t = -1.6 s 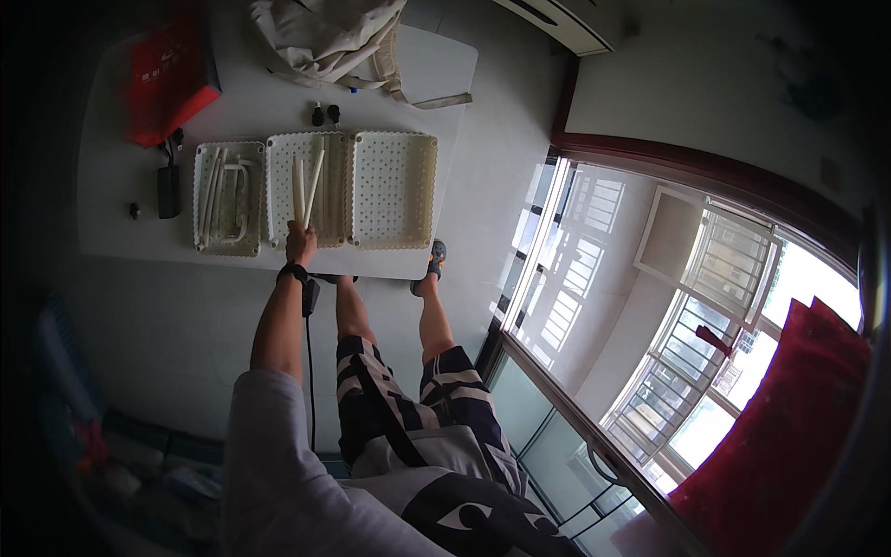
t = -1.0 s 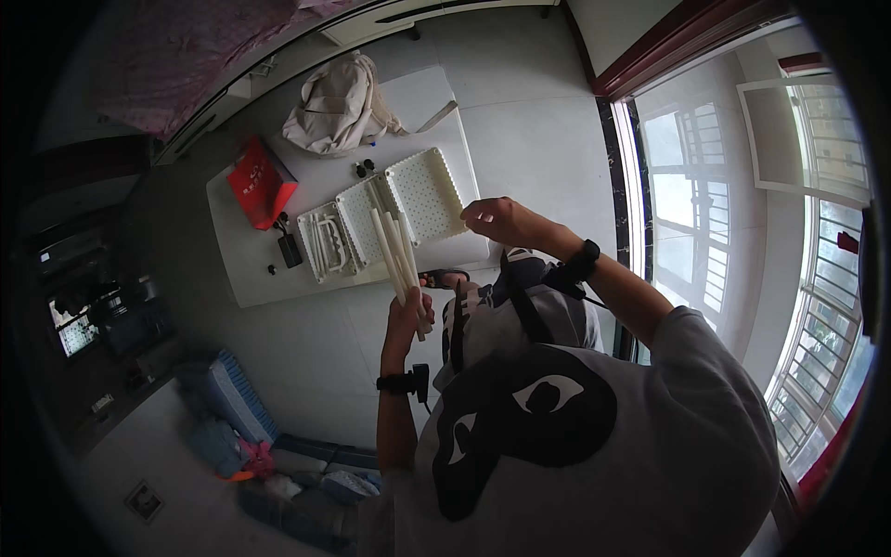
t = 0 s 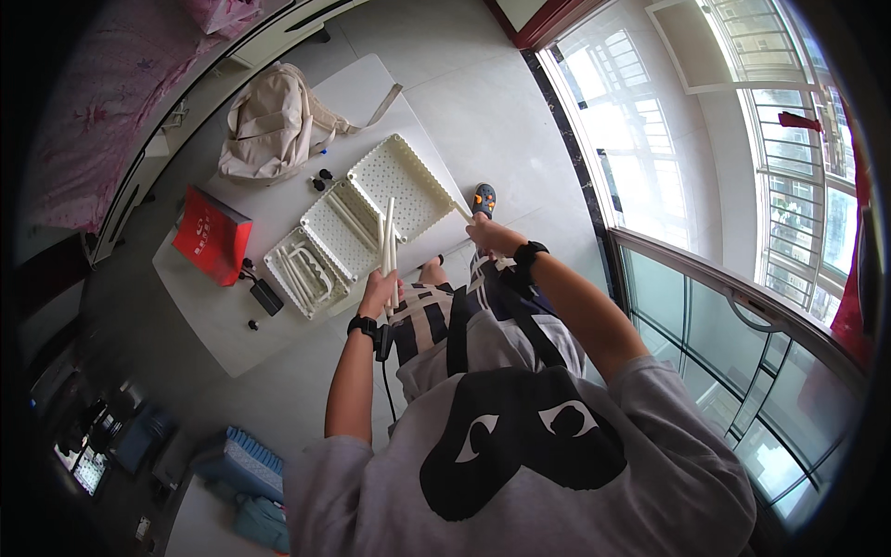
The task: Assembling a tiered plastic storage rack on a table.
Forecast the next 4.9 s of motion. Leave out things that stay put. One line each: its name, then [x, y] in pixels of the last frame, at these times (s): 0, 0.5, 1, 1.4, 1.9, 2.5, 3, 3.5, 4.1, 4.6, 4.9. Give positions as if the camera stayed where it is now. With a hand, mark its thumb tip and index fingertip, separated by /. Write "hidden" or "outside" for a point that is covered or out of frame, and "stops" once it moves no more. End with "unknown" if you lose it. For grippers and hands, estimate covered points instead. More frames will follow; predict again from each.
bunch of white plastic rods: [387, 248] [387, 259] [384, 257] [381, 258] [388, 252] [393, 244] [380, 235] [381, 239] [356, 184] [336, 199] [339, 204]
left hand: [399, 269]/[399, 274] [400, 271]/[403, 278] [400, 275]/[402, 283] [396, 276]/[397, 283] [397, 272]/[398, 281] [398, 266]/[394, 275] [392, 255]/[390, 263] [392, 261]/[395, 268] [375, 210]/[388, 208] [343, 218]/[338, 225] [342, 222]/[335, 222]
right hand: [473, 235]/[476, 232] [466, 232]/[470, 233] [468, 231]/[469, 230] [464, 231]/[464, 230] [465, 231]/[465, 234] [455, 223]/[453, 227] [451, 225]/[451, 228] [448, 223]/[455, 225] [378, 203]/[380, 203] [413, 156]/[416, 164] [428, 167]/[421, 160]

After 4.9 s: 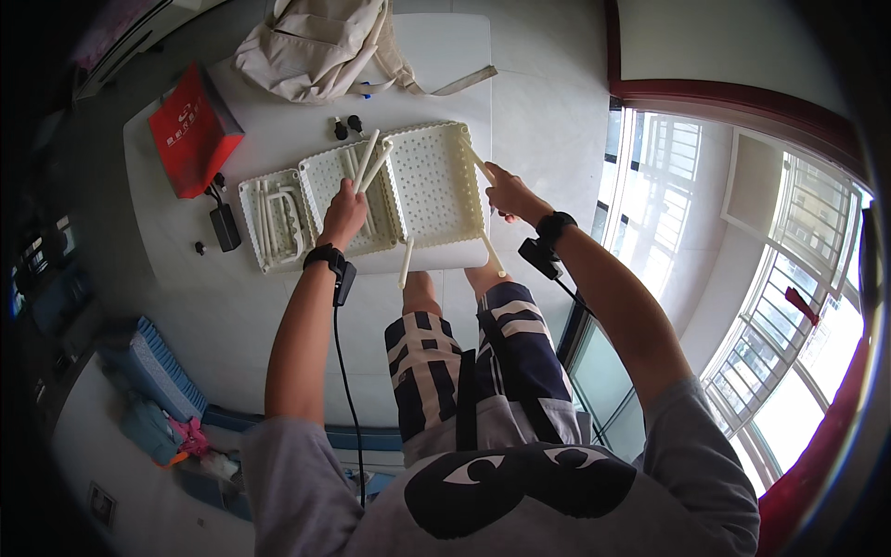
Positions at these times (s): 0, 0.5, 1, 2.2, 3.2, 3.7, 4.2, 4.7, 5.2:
bunch of white plastic rods: [368, 167] [367, 163] [383, 162] [371, 150] [380, 148] [350, 154] [369, 151] [351, 161] [349, 159]
white plastic rod: [480, 166] [483, 151] [482, 143] [463, 137] [465, 139] [455, 146] [445, 133] [445, 128] [449, 135]
left hand: [361, 191]/[352, 185] [357, 192]/[351, 185] [369, 183]/[366, 181] [357, 177]/[348, 174] [377, 161]/[373, 162] [374, 161]/[370, 162] [388, 171]/[381, 163] [376, 173]/[369, 169] [371, 175]/[363, 170]
right hand: [494, 190]/[488, 174] [503, 172]/[501, 171] [500, 163]/[500, 164] [468, 163]/[466, 163] [482, 150]/[476, 147] [444, 182]/[449, 169] [457, 159]/[453, 156] [445, 141]/[446, 144] [439, 154]/[445, 158]

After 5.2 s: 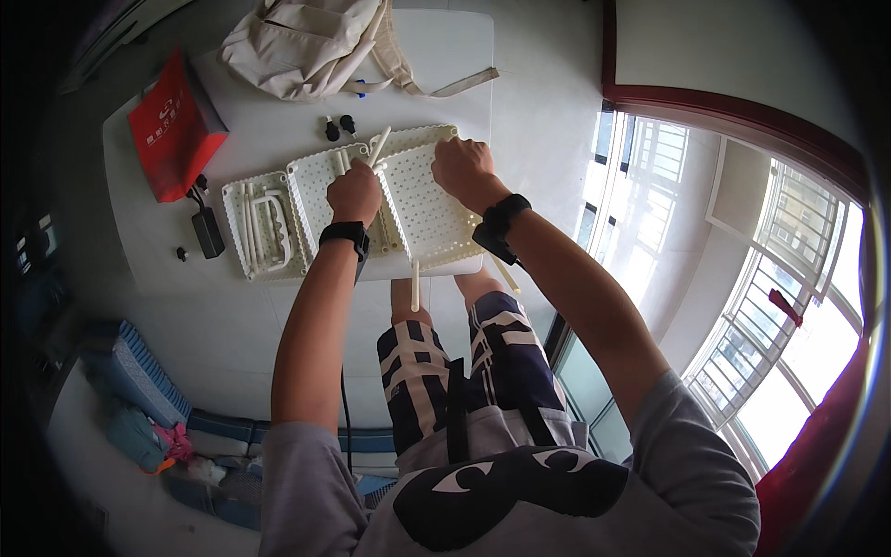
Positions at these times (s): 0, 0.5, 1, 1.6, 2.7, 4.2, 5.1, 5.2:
bunch of white plastic rods: [344, 163] [367, 148] [342, 179] [317, 215] [349, 224] [307, 274] [460, 233] [456, 232]
white plastic rod: [415, 284] [415, 284] [415, 284] [415, 284] [411, 266] hidden hidden hidden
white plastic rod: [448, 136] hidden hidden [450, 136] [564, 164] [535, 167] hidden hidden
white plastic rod: [377, 148] [387, 140] [382, 134] [359, 165] [457, 110] hidden hidden hidden
white perforated plastic tray: [429, 202] [436, 203] [437, 197] [437, 195] [463, 191] [465, 196] hidden hidden
white perforated plastic tray: [406, 139] [406, 139] [406, 139] [406, 139] [406, 139] [396, 209] [501, 220] [499, 218]
left hand: [367, 180]/[359, 174] [370, 164]/[361, 159] [360, 164]/[352, 157] [351, 252]/[360, 259] [376, 250]/[375, 259] [363, 298]/[358, 323] [439, 270]/[424, 273] [438, 270]/[425, 274]
right hand: [442, 159]/[447, 163] [433, 152]/[435, 153] [446, 161]/[444, 154] [465, 208]/[481, 193] [492, 233]/[489, 217] [499, 233]/[481, 226] [535, 256]/[551, 229] [535, 254]/[549, 228]

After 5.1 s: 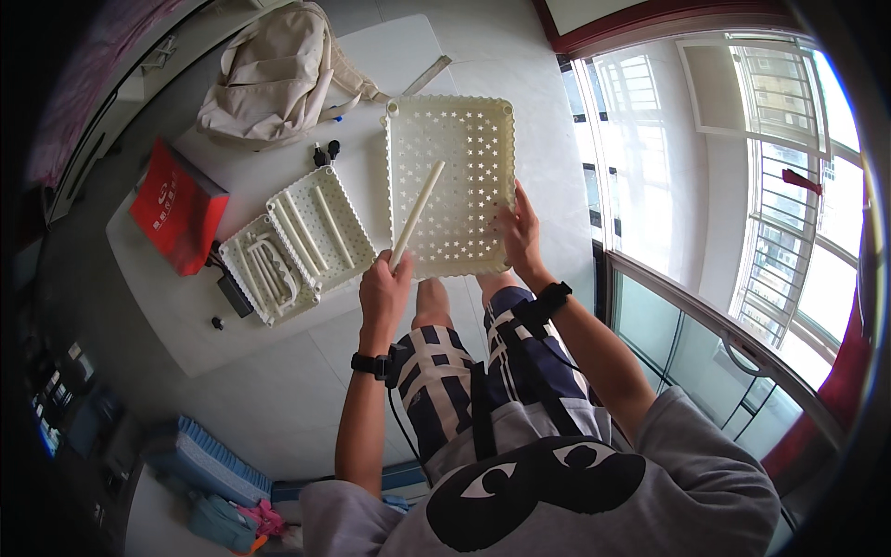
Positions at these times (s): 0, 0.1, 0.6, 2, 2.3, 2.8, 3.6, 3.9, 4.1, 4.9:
bunch of white plastic rods: [418, 213] [413, 213] [415, 220] [381, 207] [378, 213] [384, 218] [371, 207] [357, 206] [348, 208] [349, 218]
white perforated plastic tray: [450, 185] [446, 183] [450, 185] [444, 179] [442, 181] [442, 189] [434, 186] [428, 180] [423, 178] [411, 169]
left hand: [408, 254]/[398, 264] [406, 254]/[399, 265] [412, 254]/[404, 268] [404, 244]/[413, 267] [403, 246]/[401, 272] [416, 249]/[406, 272] [406, 246]/[404, 264] [390, 249]/[388, 267] [382, 246]/[377, 260] [368, 262]/[374, 262]
right hand: [505, 211]/[511, 179] [503, 209]/[509, 179] [496, 213]/[495, 203] [500, 220]/[496, 235] [494, 220]/[491, 233] [502, 215]/[496, 226] [486, 211]/[482, 219] [478, 208]/[474, 234] [467, 213]/[465, 234] [451, 213]/[450, 223]

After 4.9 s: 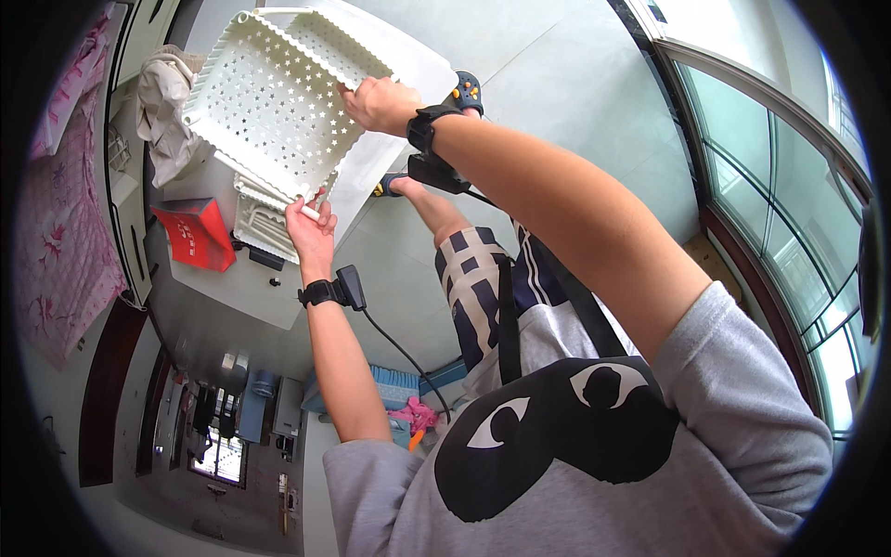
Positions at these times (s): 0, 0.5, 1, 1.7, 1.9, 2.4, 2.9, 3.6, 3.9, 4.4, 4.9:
bunch of white plastic rods: [262, 184] [277, 193] [280, 190] [277, 200] [279, 197] [279, 185] [280, 173] [286, 145] [283, 132] stops
white perforated plastic tray: [273, 107] [279, 124] [286, 120] [278, 132] [280, 127] [284, 122] [275, 123] stops
left hand: [304, 205]/[315, 197] [304, 198]/[310, 205] [309, 194]/[315, 203] [309, 199]/[312, 192] [309, 200]/[317, 188] [313, 193]/[324, 187] [310, 201]/[322, 182] [328, 176]/[318, 150] [327, 162]/[325, 137] [327, 173]/[322, 146] [322, 166]/[324, 142]
right hand: [345, 108]/[369, 110] [349, 98]/[374, 98] [356, 91]/[384, 97] [352, 91]/[377, 99] [359, 96]/[369, 95] [354, 94]/[378, 65] [331, 204]/[316, 178] [308, 170]/[315, 159] [297, 169]/[309, 160] [309, 170]/[318, 160] [312, 171]/[322, 165]

